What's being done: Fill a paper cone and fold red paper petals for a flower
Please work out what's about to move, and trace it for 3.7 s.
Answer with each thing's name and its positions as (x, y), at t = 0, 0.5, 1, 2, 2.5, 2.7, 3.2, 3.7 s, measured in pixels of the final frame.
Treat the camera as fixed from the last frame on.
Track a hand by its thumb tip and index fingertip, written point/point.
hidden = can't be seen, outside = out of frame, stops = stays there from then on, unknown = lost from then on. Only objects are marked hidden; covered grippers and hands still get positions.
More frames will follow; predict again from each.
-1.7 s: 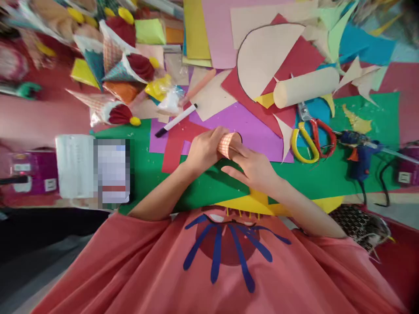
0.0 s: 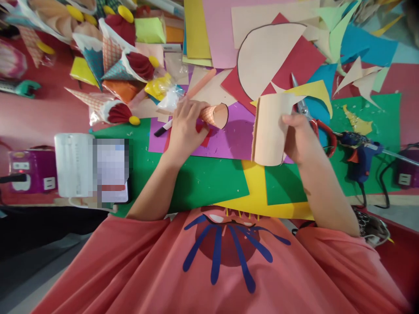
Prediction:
beige tissue roll: (272, 129) (252, 143) (250, 143) (263, 157) (270, 145) (269, 145) (273, 142) (299, 88)
beige tissue sheet: hidden hidden (224, 139) (233, 152) (231, 149) (230, 149) (227, 151) (229, 155)
left hand: (205, 124)/(212, 108) (228, 132)/(225, 133) (217, 130)/(209, 137) (240, 143)/(225, 147) (231, 131)/(218, 144) (227, 130)/(217, 142) (224, 132)/(216, 141) (227, 139)/(220, 146)
right hand: (279, 116)/(265, 113) (250, 135)/(246, 125) (260, 127)/(239, 131) (263, 137)/(254, 138) (277, 122)/(262, 123) (280, 116)/(259, 122) (281, 112)/(267, 119) (298, 78)/(312, 55)

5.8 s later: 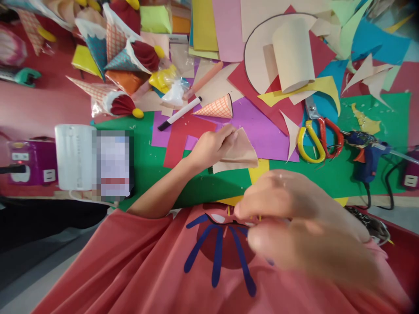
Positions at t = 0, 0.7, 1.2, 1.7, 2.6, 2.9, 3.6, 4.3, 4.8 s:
orange checkered paper cone: (218, 108) (218, 108) (216, 96) (213, 89) (213, 89) (213, 89) (230, 106) (239, 135) (231, 126)
beige tissue sheet: (238, 152) (244, 148) (245, 148) (239, 138) (242, 147) (241, 148) (291, 90) (273, 119) (247, 125)
left hand: (233, 135)/(230, 143) (241, 146)/(236, 136) (222, 122)/(224, 117) (250, 164)/(251, 140) (243, 168)/(239, 128) (234, 137)/(229, 104) (227, 118)/(225, 100) (246, 149)/(238, 126) (243, 145)/(243, 124)
right hand: (263, 223)/(236, 226) (251, 146)/(251, 133) (255, 144)/(259, 131) (247, 154)/(240, 135) (247, 159)/(249, 131) (254, 149)/(259, 133) (305, 87)/(321, 72) (270, 142)/(266, 136) (262, 157)/(244, 132)

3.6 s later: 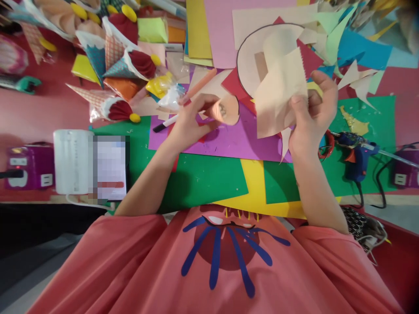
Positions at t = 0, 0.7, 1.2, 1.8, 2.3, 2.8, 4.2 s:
orange checkered paper cone: (224, 110) (233, 138) (225, 129) (222, 132) (223, 138) (224, 140) hidden
beige tissue sheet: (280, 94) (264, 122) (239, 128) (232, 134) (236, 135) (230, 145) (223, 141)
left hand: (221, 121)/(219, 104) (240, 151)/(232, 129) (236, 147)/(237, 127) (232, 151)/(235, 134) (232, 152)/(232, 138) (235, 160)/(240, 144) unknown
right hand: (293, 92)/(307, 77) (261, 143)/(259, 138) (253, 158)/(236, 135) (238, 163)/(223, 137) (236, 162)/(222, 138) (236, 165)/(224, 143) (240, 160)/(225, 141)

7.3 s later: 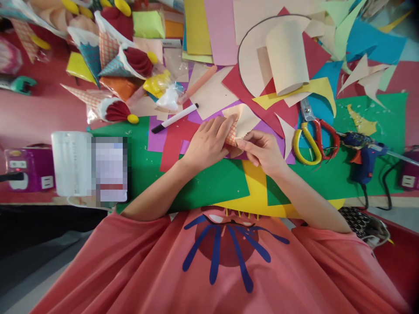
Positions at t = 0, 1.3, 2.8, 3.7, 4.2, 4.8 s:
orange checkered paper cone: (231, 133) (230, 133) (225, 140) (227, 143) (231, 149) (233, 152)
beige tissue sheet: (243, 122) (242, 132) (235, 140) (241, 137) (243, 140) (245, 146)
left hand: (227, 142)/(234, 116) (227, 139)/(232, 114) (240, 155)/(236, 133) (236, 156)/(238, 127) (234, 159)/(245, 131) (235, 159)/(246, 134)
right hand: (236, 140)/(240, 147) (241, 141)/(238, 140) (227, 168)/(222, 147) (238, 151)/(231, 144) (242, 138)/(240, 145) (235, 152)/(237, 159)

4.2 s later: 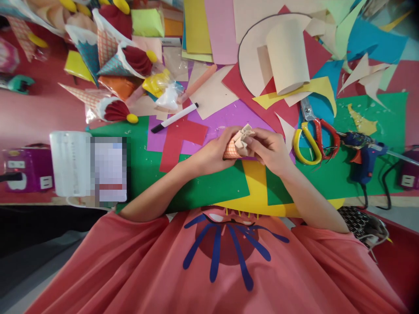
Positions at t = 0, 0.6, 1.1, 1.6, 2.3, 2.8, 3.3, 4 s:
beige tissue sheet: (243, 140) (245, 146) (239, 134) (239, 132) (243, 141) (246, 145) (238, 142) (241, 142)
right hand: (242, 138)/(241, 145) (236, 152)/(237, 159) (249, 159)/(236, 141) (237, 161)/(226, 149) (249, 144)/(247, 134) (241, 143)/(248, 145) (243, 154)/(233, 150) (243, 161)/(233, 151)

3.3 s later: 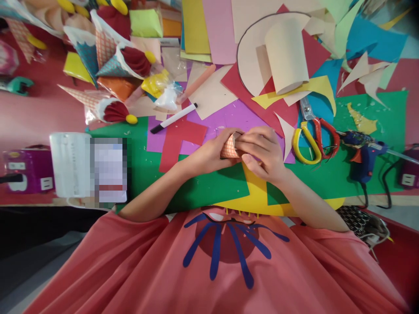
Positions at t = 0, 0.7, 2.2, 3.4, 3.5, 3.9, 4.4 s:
orange checkered paper cone: (230, 147) (227, 143) (226, 138) (226, 146) (226, 148) stops
beige tissue sheet: (237, 142) (240, 142) (229, 138) (230, 142) (230, 143) (226, 145) (226, 142)
left hand: (237, 159)/(242, 134) (239, 157)/(241, 125) (239, 150)/(234, 126) (234, 156)/(240, 137) (234, 158)/(240, 139) (238, 162)/(238, 139) (235, 156)/(237, 139)
right hand: (242, 154)/(232, 150) (242, 161)/(232, 152) (244, 156)/(233, 147) (233, 168)/(225, 151) (232, 170)/(224, 153) (229, 174)/(217, 156) (229, 173)/(220, 155)

